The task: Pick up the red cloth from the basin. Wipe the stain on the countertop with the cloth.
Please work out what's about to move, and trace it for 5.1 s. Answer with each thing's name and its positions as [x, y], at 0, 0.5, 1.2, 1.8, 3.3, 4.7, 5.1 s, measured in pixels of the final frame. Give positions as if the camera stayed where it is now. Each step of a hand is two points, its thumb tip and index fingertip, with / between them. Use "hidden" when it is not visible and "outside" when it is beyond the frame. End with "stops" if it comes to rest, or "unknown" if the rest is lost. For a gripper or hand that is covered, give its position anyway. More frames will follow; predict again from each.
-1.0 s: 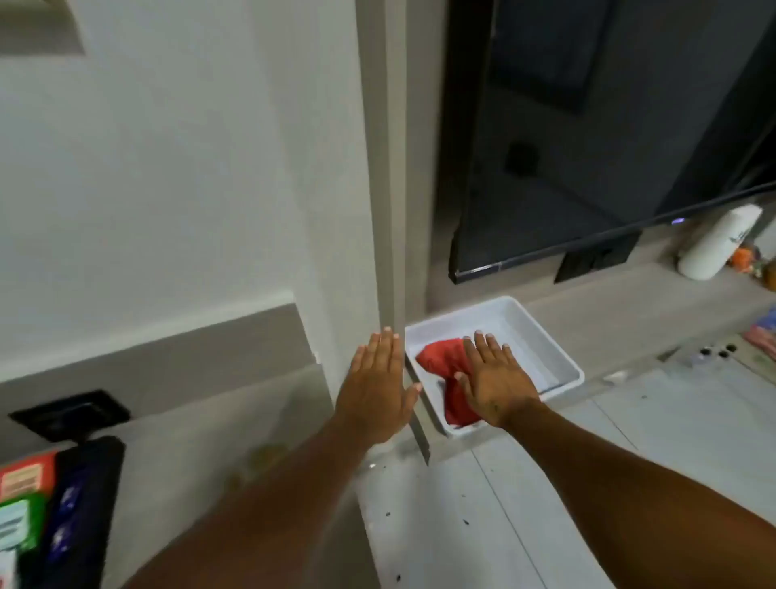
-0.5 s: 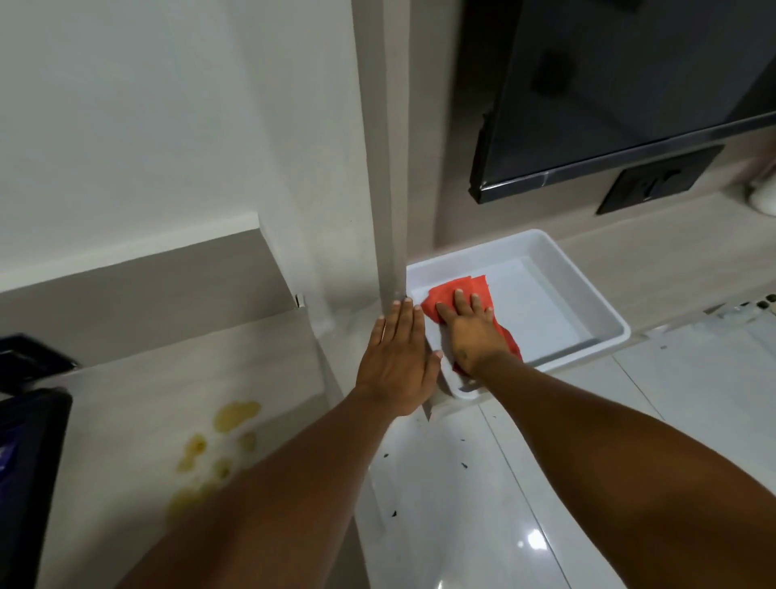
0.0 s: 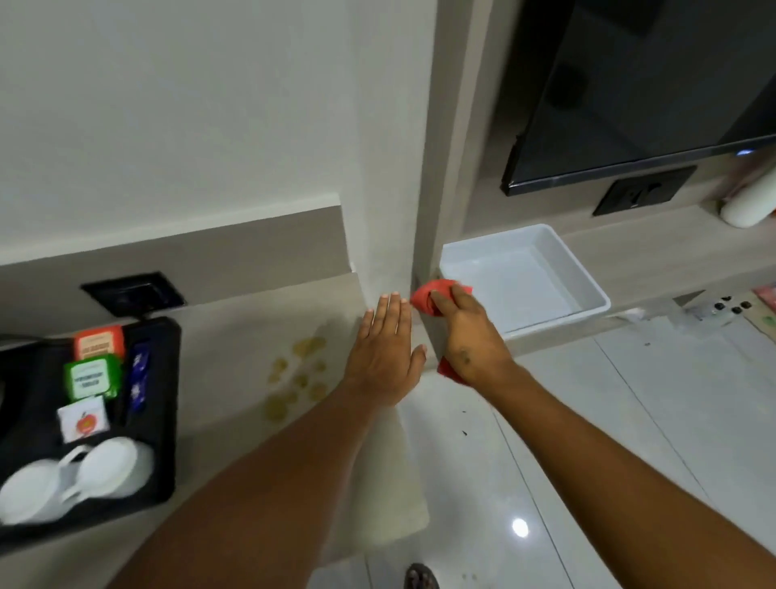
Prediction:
red cloth: [446, 322] [362, 493] [349, 400] [281, 336] [313, 496] [341, 387] [243, 368]
left hand: [421, 345]/[403, 300] [233, 537]/[211, 482] [242, 524]/[224, 465] [242, 523]/[222, 462] [219, 585]/[194, 501] [197, 587]/[186, 507] [201, 586]/[188, 506]
right hand: [442, 336]/[427, 293] [332, 498]/[351, 457] [331, 397]/[339, 367] [267, 343]/[259, 324] [303, 512]/[286, 477] [322, 384]/[335, 357] [221, 379]/[219, 353]

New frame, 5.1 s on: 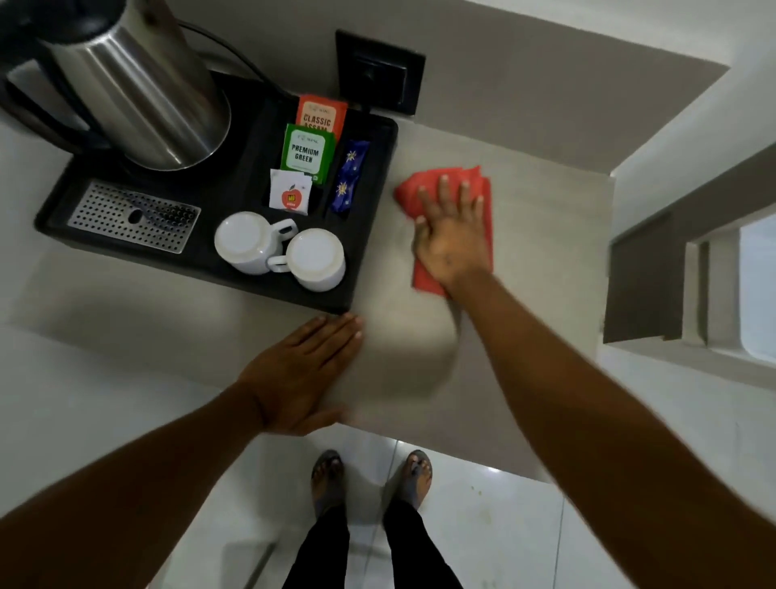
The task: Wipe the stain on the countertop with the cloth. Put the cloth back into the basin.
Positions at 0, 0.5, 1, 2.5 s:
red cloth: [450, 225] [455, 330] [418, 397] [772, 251]
left hand: [350, 404]/[357, 331] [351, 418]/[357, 331] [337, 440]/[354, 330] [729, 291]/[728, 232]
right hand: [423, 224]/[428, 194] [426, 319]/[443, 287] [395, 390]/[417, 356] outside

